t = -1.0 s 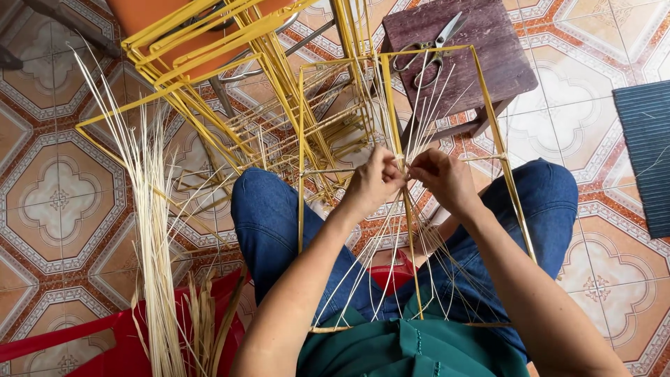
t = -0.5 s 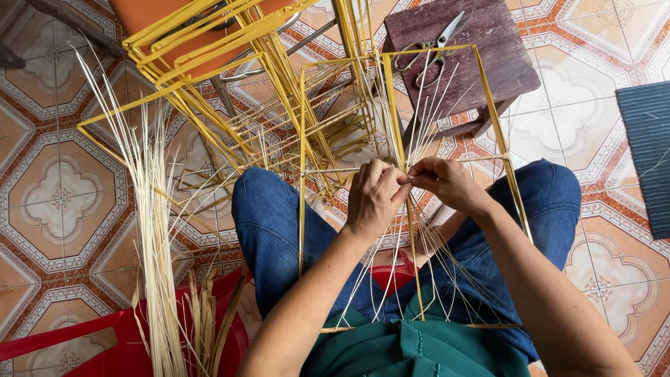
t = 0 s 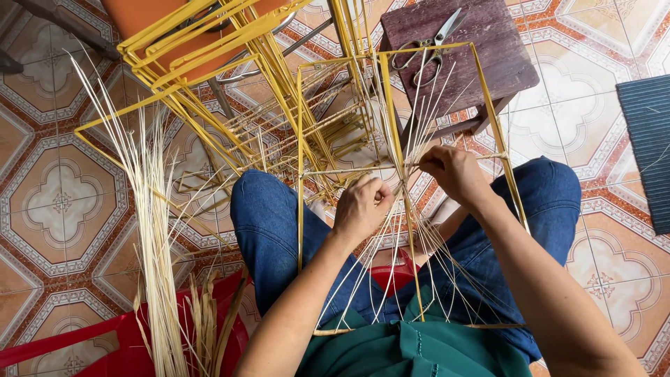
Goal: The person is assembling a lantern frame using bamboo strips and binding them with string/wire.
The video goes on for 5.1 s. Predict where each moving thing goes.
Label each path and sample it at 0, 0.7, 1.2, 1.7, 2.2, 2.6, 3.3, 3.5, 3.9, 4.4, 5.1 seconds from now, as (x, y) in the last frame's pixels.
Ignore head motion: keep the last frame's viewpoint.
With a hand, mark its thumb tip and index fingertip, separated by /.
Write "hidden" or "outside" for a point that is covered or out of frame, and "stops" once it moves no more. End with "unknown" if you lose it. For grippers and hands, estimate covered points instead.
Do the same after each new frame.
metal scissors: (432, 48) (432, 48) (432, 48) (432, 48) (449, 71) (477, 75) (500, 80) (555, 71) (430, 189) (458, 159) (466, 85)
yellow lantern frame with tied bamboo strips: (403, 176) (399, 186) (395, 172) (391, 173) (395, 172) (393, 169) (394, 175) (394, 168) (393, 170) (385, 173) (386, 172)
flat pale binding strip: hidden (370, 176) (355, 174) (345, 175) (349, 171) (345, 170) (342, 164) (347, 156) (347, 147) (322, 148) (363, 154)
left hand: (389, 197)/(381, 199) (394, 194)/(398, 189) (388, 195)/(394, 186) (384, 193)/(392, 186) (387, 189)/(395, 181) (384, 187)/(393, 181) (377, 180)/(382, 174) (375, 172)/(377, 168) (373, 169)/(371, 165) (350, 165)/(352, 165) (368, 175)/(374, 168)
right hand: (424, 164)/(425, 162) (434, 77)/(429, 76) (510, 52)/(500, 51) (412, 105)/(410, 80) (452, 97)/(458, 84) (489, 85)/(510, 70) (500, 93)/(516, 84) (560, 85)/(555, 73) (442, 227)/(440, 179) (477, 177)/(476, 163) (489, 92)/(476, 90)

